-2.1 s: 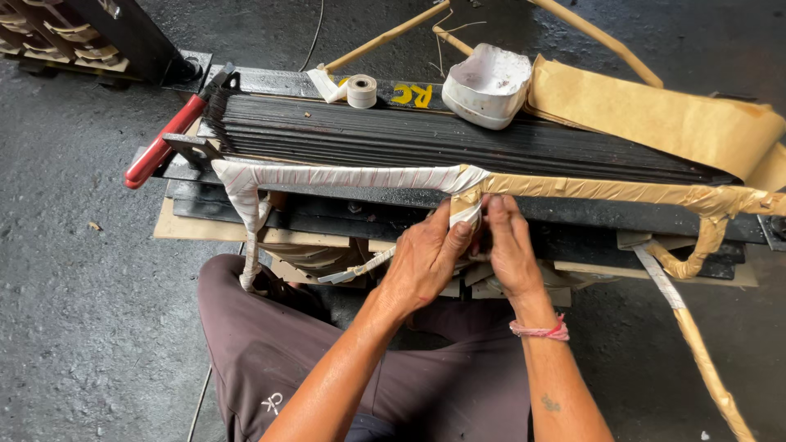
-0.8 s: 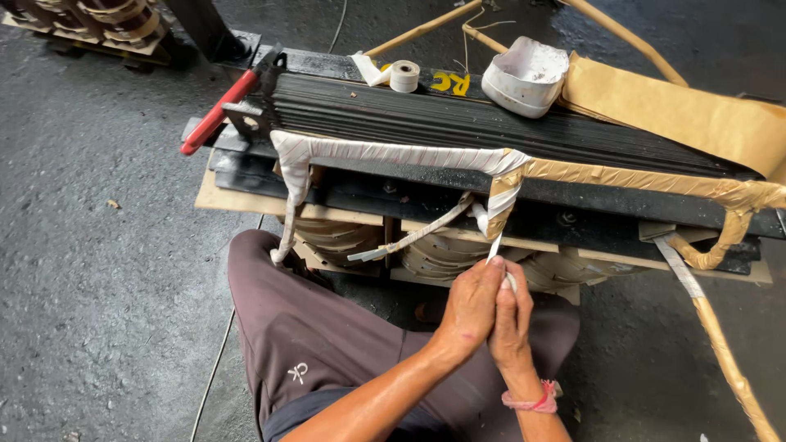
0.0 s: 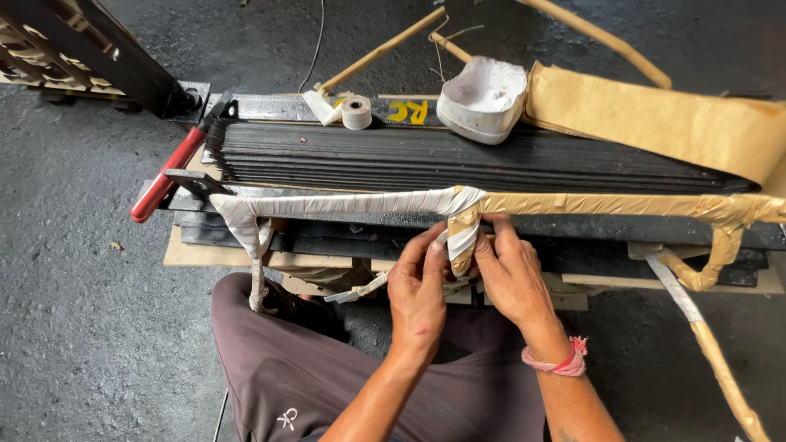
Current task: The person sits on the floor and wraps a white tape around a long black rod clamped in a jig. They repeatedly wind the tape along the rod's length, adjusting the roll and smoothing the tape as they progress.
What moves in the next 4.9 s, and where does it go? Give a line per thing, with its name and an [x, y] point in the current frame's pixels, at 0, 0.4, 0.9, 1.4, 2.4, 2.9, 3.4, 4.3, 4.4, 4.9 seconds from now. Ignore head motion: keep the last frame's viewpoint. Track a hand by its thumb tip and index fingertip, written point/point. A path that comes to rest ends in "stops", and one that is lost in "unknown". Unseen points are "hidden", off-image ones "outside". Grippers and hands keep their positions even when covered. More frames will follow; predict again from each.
white tape roll: hidden hidden hidden [465, 272] [527, 249] [499, 256] [471, 262] [513, 257] [518, 256] [544, 253]
left hand: [443, 242]/[446, 225] [451, 239]/[468, 229] [489, 283]/[503, 297] [454, 273]/[461, 263] [449, 261]/[459, 254] [499, 253]/[505, 251] [467, 258]/[476, 248] [470, 210]/[475, 214] [472, 214]/[483, 217] [525, 241]/[537, 261]
right hand: [477, 229]/[482, 217] [478, 228]/[465, 212] [510, 286]/[485, 275] [472, 288]/[464, 265] [525, 240]/[505, 238] [534, 248]/[502, 249] [486, 275]/[471, 251] [510, 210]/[497, 227] [512, 208]/[500, 224] [558, 229]/[549, 260]

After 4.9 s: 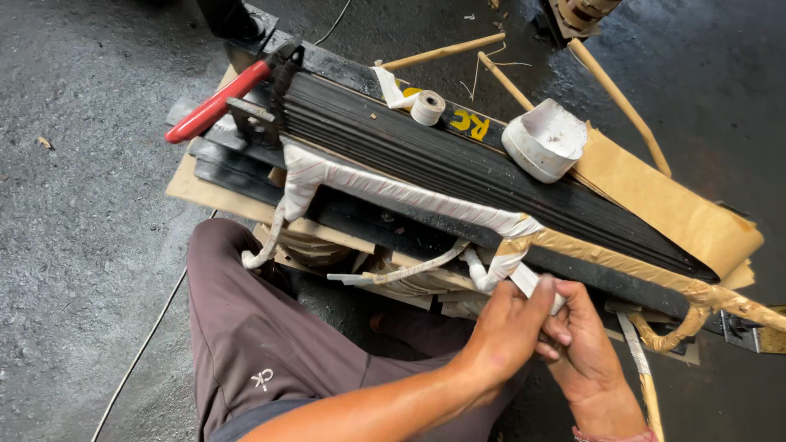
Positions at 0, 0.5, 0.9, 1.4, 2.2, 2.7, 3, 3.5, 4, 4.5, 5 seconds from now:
white tape roll: [549, 298] [523, 281] [502, 266] [476, 248] hidden hidden hidden hidden hidden hidden [503, 246]
left hand: [548, 284]/[543, 303] [550, 272]/[551, 301] [494, 270]/[488, 285] [493, 235]/[488, 234] [491, 234]/[496, 244] [509, 229]/[501, 243] [501, 226]/[497, 253] [505, 224]/[509, 238] [510, 234]/[497, 255] [524, 250]/[512, 254] [527, 251]/[517, 237]
right hand: [561, 280]/[545, 305] [576, 265]/[550, 274] [510, 284]/[485, 255] [529, 284]/[525, 272] [499, 261]/[497, 230] [499, 252]/[513, 226] [499, 257]/[515, 224] [496, 250]/[509, 230] [502, 253]/[516, 232] [511, 257]/[530, 229] [515, 256]/[526, 240]

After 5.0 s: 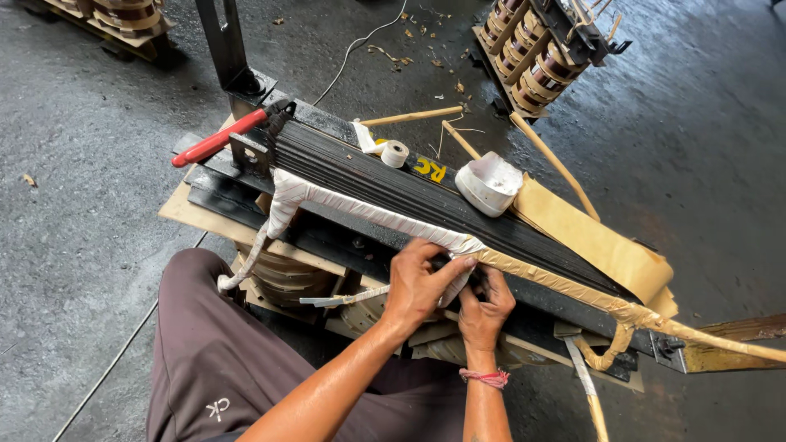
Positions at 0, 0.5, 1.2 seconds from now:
white tape roll: [452, 263] [483, 273] [448, 215]
left hand: [469, 261]/[463, 252] [444, 238]/[453, 264] [444, 254]/[439, 200]
right hand: [465, 274]/[474, 260] [473, 281]/[493, 262] [439, 218]/[458, 215]

